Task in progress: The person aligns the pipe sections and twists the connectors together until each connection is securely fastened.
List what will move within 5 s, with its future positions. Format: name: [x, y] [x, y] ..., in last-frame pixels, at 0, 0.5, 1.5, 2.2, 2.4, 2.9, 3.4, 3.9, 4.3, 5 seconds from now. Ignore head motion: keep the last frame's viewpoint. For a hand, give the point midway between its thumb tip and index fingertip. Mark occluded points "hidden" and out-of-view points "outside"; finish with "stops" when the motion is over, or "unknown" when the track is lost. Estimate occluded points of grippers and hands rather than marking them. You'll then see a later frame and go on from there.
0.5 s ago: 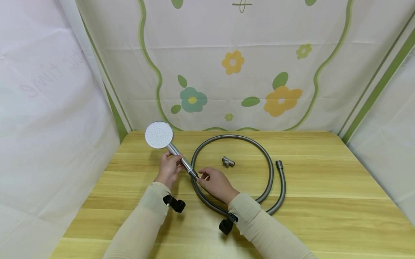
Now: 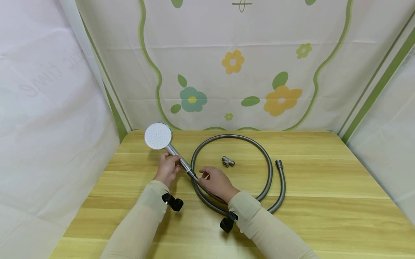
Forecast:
right hand: [198, 177] [198, 177] [201, 178] [202, 179] [202, 179] [203, 180] [205, 181] [208, 183] [210, 184] [213, 185]

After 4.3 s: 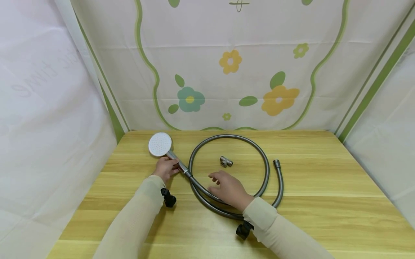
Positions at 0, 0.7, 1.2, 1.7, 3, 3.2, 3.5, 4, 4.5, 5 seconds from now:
left hand: [174, 160] [175, 160] [175, 161] [175, 161] [171, 160] [172, 160] [178, 159] [190, 157] [196, 157] [200, 155]
right hand: [208, 184] [211, 185] [213, 185] [216, 185] [227, 182] [229, 182] [232, 181] [237, 180] [241, 180] [245, 177]

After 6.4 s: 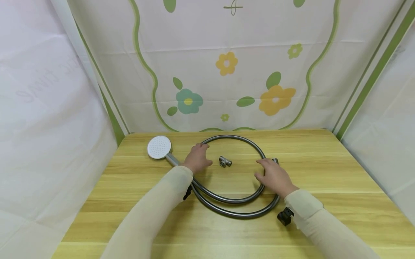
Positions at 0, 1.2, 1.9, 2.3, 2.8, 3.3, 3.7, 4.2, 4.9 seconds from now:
left hand: [210, 155] [218, 154] [222, 156] [223, 156] [223, 157] [224, 155] [225, 155] [225, 156] [225, 160]
right hand: [257, 169] [269, 161] [274, 161] stops

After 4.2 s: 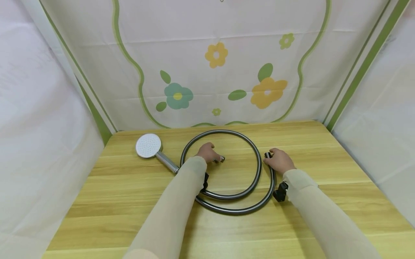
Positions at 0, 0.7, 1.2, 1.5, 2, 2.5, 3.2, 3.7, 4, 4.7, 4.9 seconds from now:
left hand: [217, 153] [218, 156] [219, 160] [218, 161] [217, 161] [218, 162] [215, 159] [213, 159] [213, 157] [216, 153] [217, 152]

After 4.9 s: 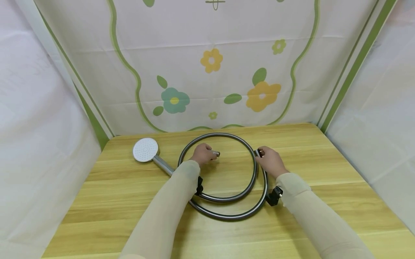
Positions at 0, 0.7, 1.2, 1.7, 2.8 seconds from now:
left hand: [214, 155] [218, 153] [219, 152] [219, 148] [220, 141]
right hand: [258, 153] [254, 151] [253, 151] [251, 151] [248, 149]

